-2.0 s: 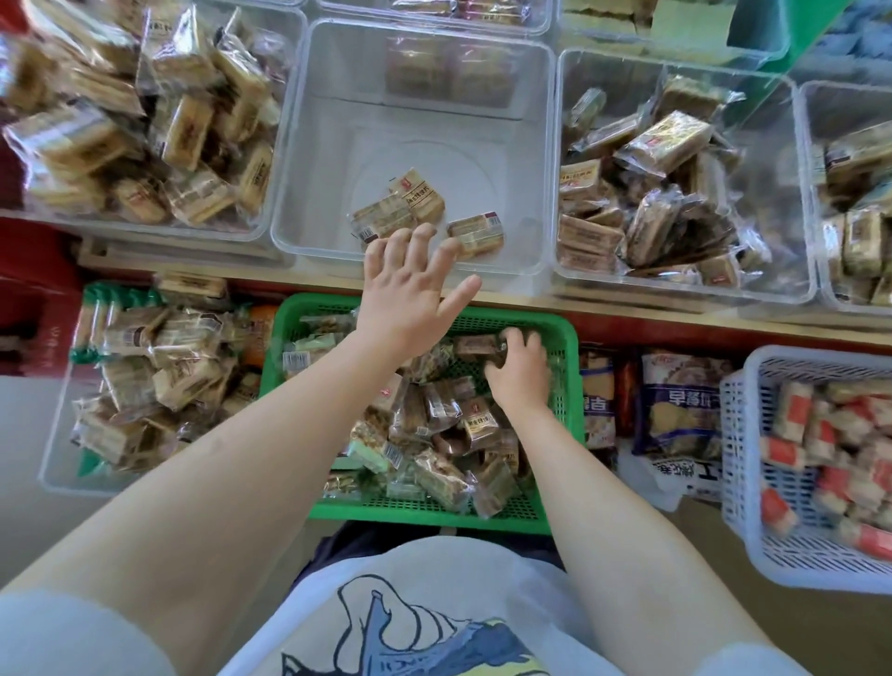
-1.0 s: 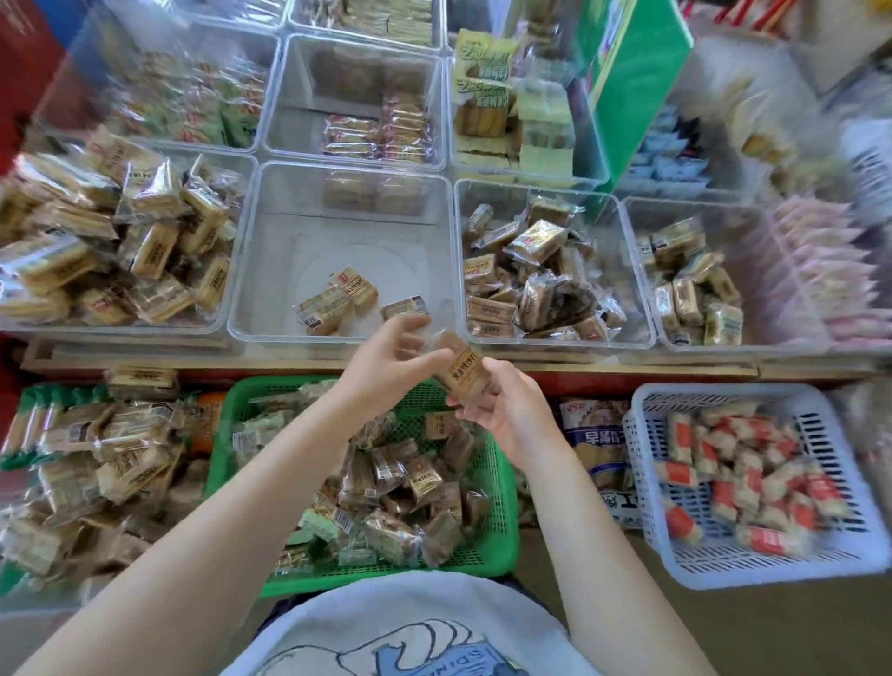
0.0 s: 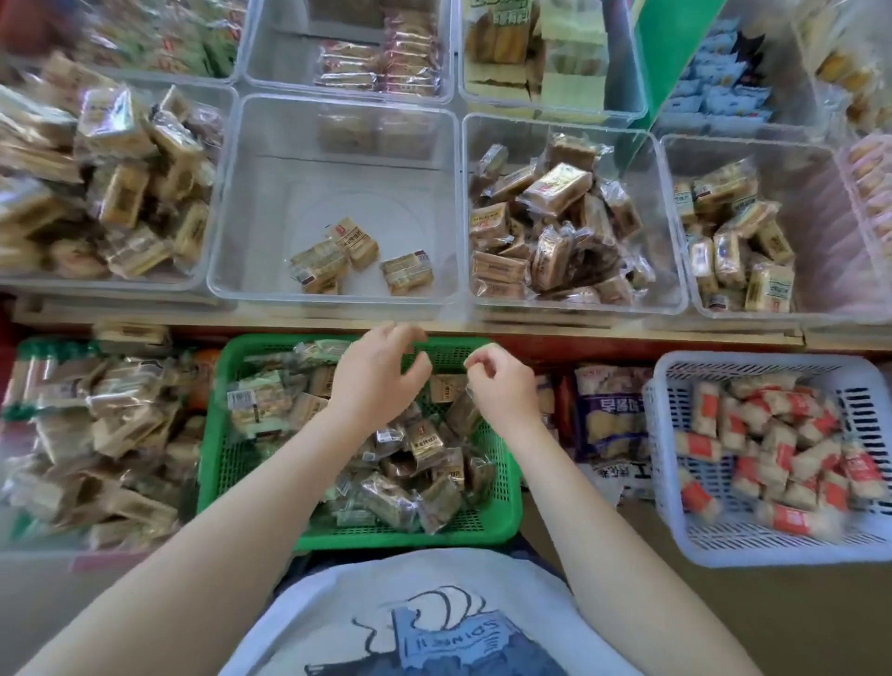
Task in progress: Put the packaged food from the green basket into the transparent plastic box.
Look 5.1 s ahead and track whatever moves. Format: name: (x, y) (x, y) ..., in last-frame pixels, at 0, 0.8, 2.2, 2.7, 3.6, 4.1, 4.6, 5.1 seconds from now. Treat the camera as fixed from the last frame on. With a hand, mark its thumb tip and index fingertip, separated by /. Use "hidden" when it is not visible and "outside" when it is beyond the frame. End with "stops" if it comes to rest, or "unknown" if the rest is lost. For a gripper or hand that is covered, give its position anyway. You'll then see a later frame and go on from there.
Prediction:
brown wrapped biscuit packet: (464, 414) (439, 377) (588, 278) stops
brown wrapped biscuit packet: (447, 389) (447, 389) (447, 389) (438, 394) (498, 216) stops
brown wrapped biscuit packet: (425, 442) (425, 442) (425, 442) (425, 442) (425, 442) (425, 442) (442, 391) (492, 300)
left hand: (423, 351)/(421, 338) (399, 371)/(399, 357) (403, 304)/(379, 265) (403, 309)/(378, 266) (406, 310)/(384, 267) (368, 358)/(367, 349) (388, 387)/(389, 390) (479, 288)/(468, 280)
right hand: (479, 368)/(468, 367) (452, 369)/(426, 386) (459, 377)/(452, 379) (452, 401)/(447, 379) (469, 259)/(503, 220) (424, 397)/(427, 393) (432, 408)/(456, 371) (514, 314)/(505, 314)

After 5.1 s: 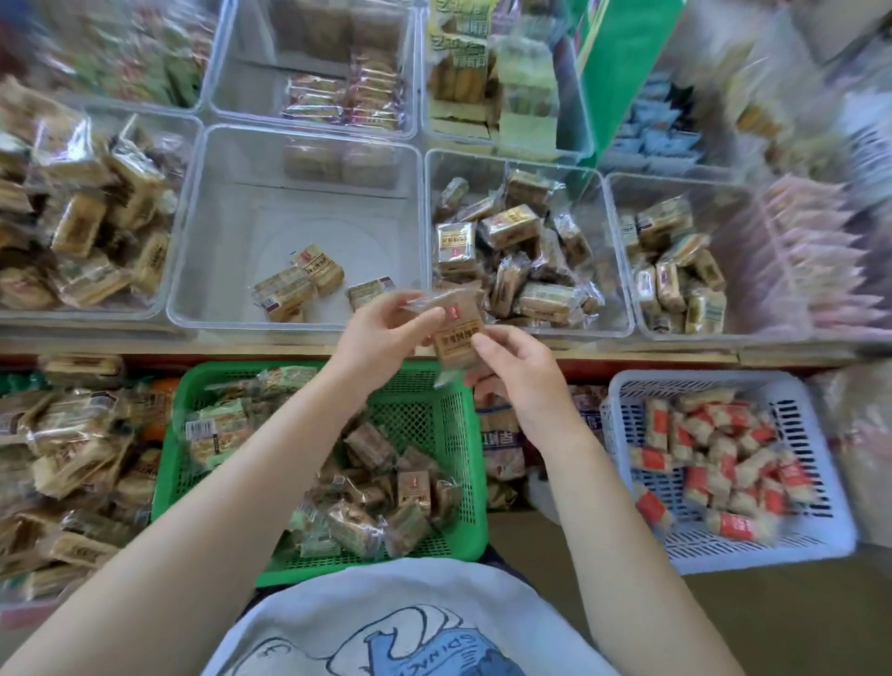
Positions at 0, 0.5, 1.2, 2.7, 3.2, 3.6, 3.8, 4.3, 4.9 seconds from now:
brown wrapped biscuit packet: (457, 323) (570, 255) stops
brown wrapped biscuit packet: (355, 528) (355, 528) (344, 533) (450, 366) (582, 206) stops
brown wrapped biscuit packet: hidden hidden hidden (414, 410) (414, 410) (414, 410) (414, 410) (405, 416) (482, 343)
left hand: (444, 314)/(433, 305) (397, 318)/(384, 313) (357, 439)/(355, 439) (451, 338)/(435, 316) (426, 310)/(413, 295) (395, 339)/(364, 301) (394, 342)/(362, 301) (395, 346)/(363, 303) (393, 342)/(367, 296)
right hand: (478, 337)/(469, 337) (558, 286)/(552, 279) (329, 565)/(375, 497) (466, 370)/(454, 369) (549, 254)/(543, 254) (429, 408)/(422, 404) (434, 411)/(411, 387) (425, 422)/(416, 398) (502, 266)/(494, 257)

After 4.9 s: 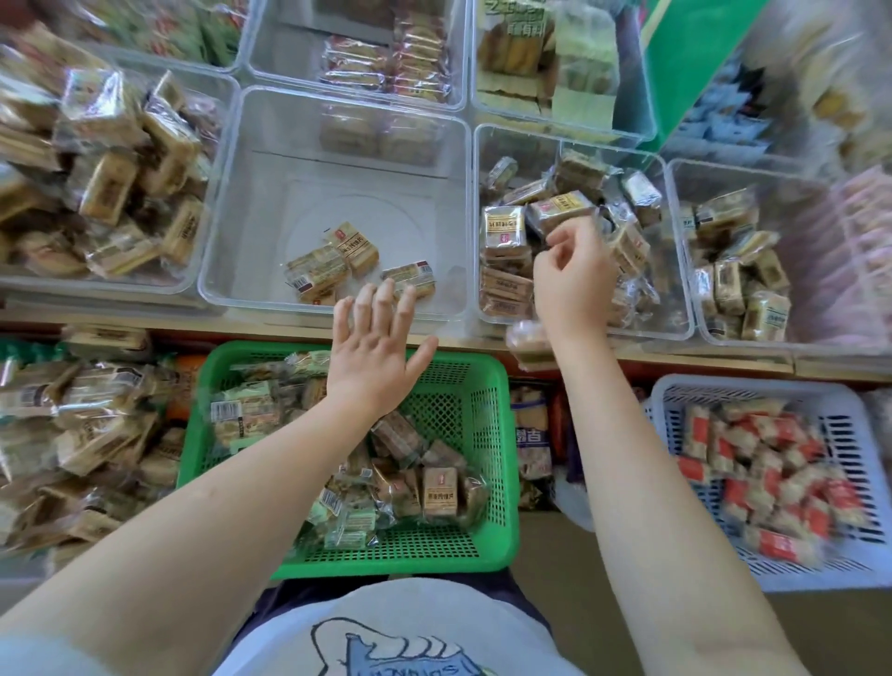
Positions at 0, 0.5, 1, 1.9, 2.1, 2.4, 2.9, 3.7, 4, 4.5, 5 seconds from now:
brown wrapped biscuit packet: (530, 342) hidden hidden (451, 565) (451, 565) (420, 526) (430, 556) (509, 553) (556, 388) (521, 170) (521, 170)
left hand: (432, 334)/(406, 283) (429, 336)/(406, 293) (508, 451)/(498, 451) (470, 612)/(462, 621) (440, 576)/(439, 579) (408, 539)/(408, 519) (437, 555)/(429, 545) (513, 557)/(520, 573) (462, 390)/(470, 406) (425, 295)/(400, 287) (412, 310)/(396, 282)
right hand: (558, 258)/(551, 247) (575, 424)/(566, 422) (584, 514)/(578, 508) (511, 622)/(509, 624) (464, 594)/(458, 584) (435, 536)/(429, 532) (457, 545)/(443, 539) (531, 581)/(512, 566) (570, 405)/(562, 405) (549, 244)/(543, 249) (412, 504)/(441, 445)

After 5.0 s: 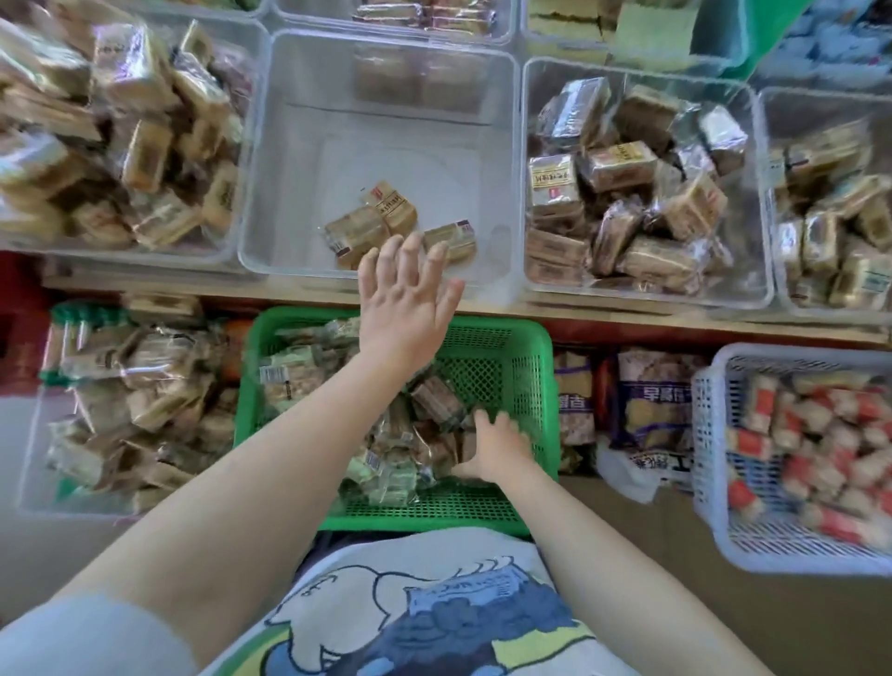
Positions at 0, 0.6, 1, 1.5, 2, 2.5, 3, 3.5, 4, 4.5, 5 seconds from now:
brown wrapped biscuit packet: (467, 449) (504, 400) (607, 220) (600, 195) stops
brown wrapped biscuit packet: hidden hidden hidden hidden hidden (557, 284) (553, 197) stops
brown wrapped biscuit packet: hidden hidden hidden hidden hidden (426, 414) (426, 414) (431, 399) (451, 362) (630, 226) (622, 256)
left hand: (452, 278)/(435, 247) (451, 281)/(434, 257) (455, 276)/(439, 256) (457, 292)/(444, 257) (443, 338)/(401, 259) (447, 331)/(399, 253) (438, 323)/(406, 256) (414, 246)/(392, 211) (413, 245)/(387, 199) (416, 262)/(391, 210) (421, 257)/(376, 289)
right hand: (452, 467)/(480, 411) (488, 402)/(498, 379) (602, 226)/(600, 197) (571, 234)/(605, 189) (431, 424)/(453, 395) (566, 308)/(589, 261) (521, 231)/(554, 196) (453, 402)/(454, 369) (446, 383)/(468, 367) (599, 241)/(651, 223) (605, 269)/(627, 247)

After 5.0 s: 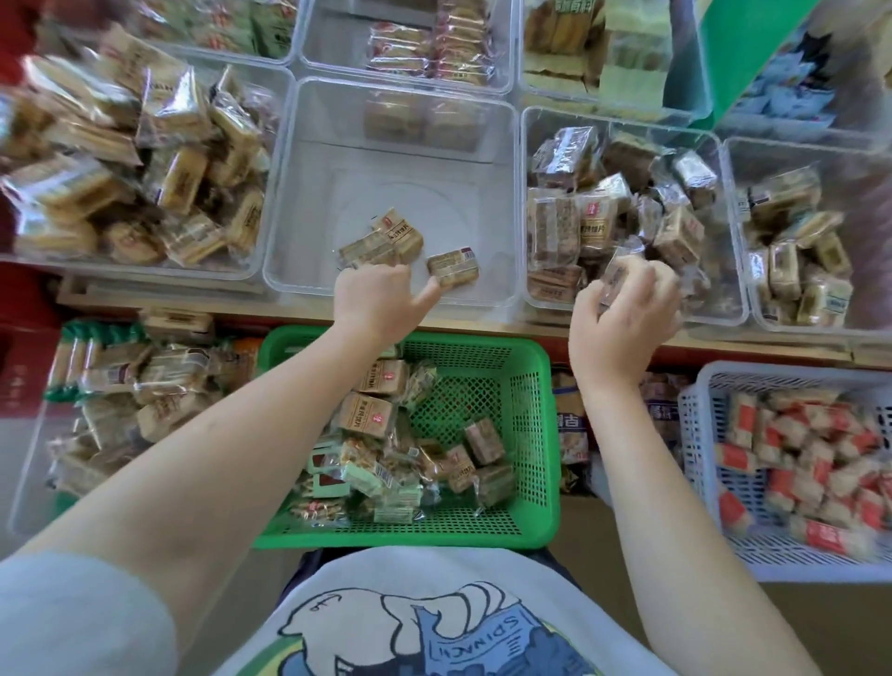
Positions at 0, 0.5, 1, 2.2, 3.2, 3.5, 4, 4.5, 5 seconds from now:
brown wrapped biscuit packet: (484, 442) (476, 432) (459, 450) (563, 168) (573, 177) stops
brown wrapped biscuit packet: (383, 376) (383, 376) (383, 376) (383, 376) (380, 375) (394, 372) (553, 322) (693, 183) (671, 184)
left hand: (435, 276)/(391, 306) (443, 272)/(394, 301) (447, 277)/(393, 301) (439, 270)/(394, 310) (349, 372)/(346, 383) (345, 377)/(344, 373) (543, 318)/(532, 308) (610, 278)/(587, 209) (612, 276)/(590, 207)
right hand: (604, 286)/(622, 268) (466, 445)/(483, 409) (444, 482)/(461, 430) (559, 173)/(580, 165) (389, 370)/(414, 365) (407, 370)/(414, 368) (545, 329)/(539, 314) (674, 200)/(682, 167) (663, 198)/(674, 174)

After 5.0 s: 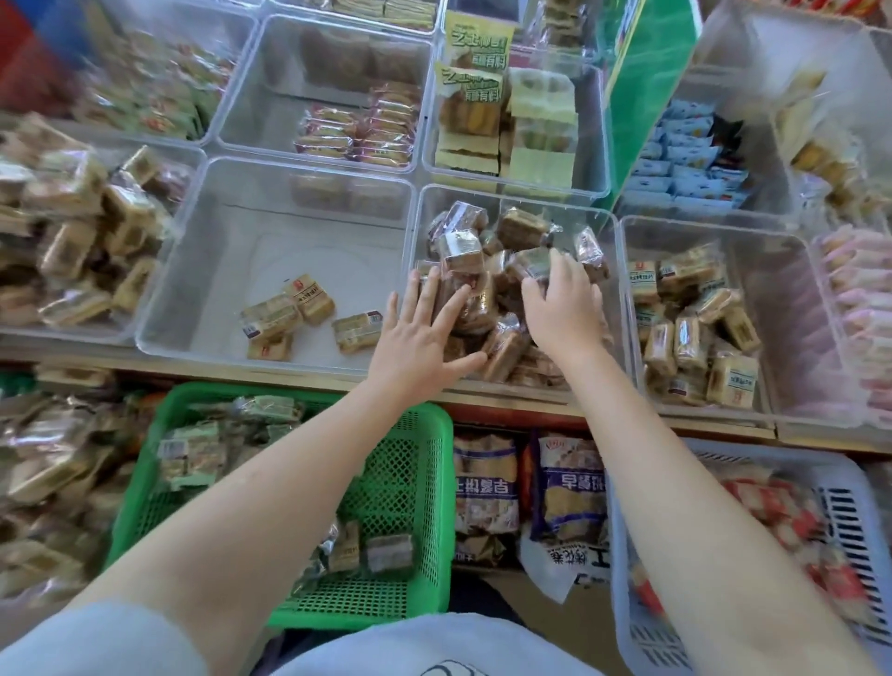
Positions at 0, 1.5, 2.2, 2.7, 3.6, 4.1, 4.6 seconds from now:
brown wrapped biscuit packet: (531, 265) (456, 286) hidden hidden hidden hidden hidden
brown wrapped biscuit packet: hidden (288, 430) (506, 263) (510, 273) stops
brown wrapped biscuit packet: (315, 528) (315, 528) (315, 528) (315, 528) (352, 431) (542, 300) (553, 314)
left hand: (483, 350)/(464, 282) (282, 459)/(281, 403) (419, 367)/(402, 310) (301, 392)/(311, 382) (319, 432)/(330, 414) (409, 365)/(397, 320) (347, 346)/(366, 340)
right hand: (534, 277)/(552, 252) (343, 415)/(315, 429) (467, 304)/(498, 256) (391, 399)/(376, 401) (365, 430)/(352, 424) (527, 317)/(556, 309) (540, 326)/(535, 312)

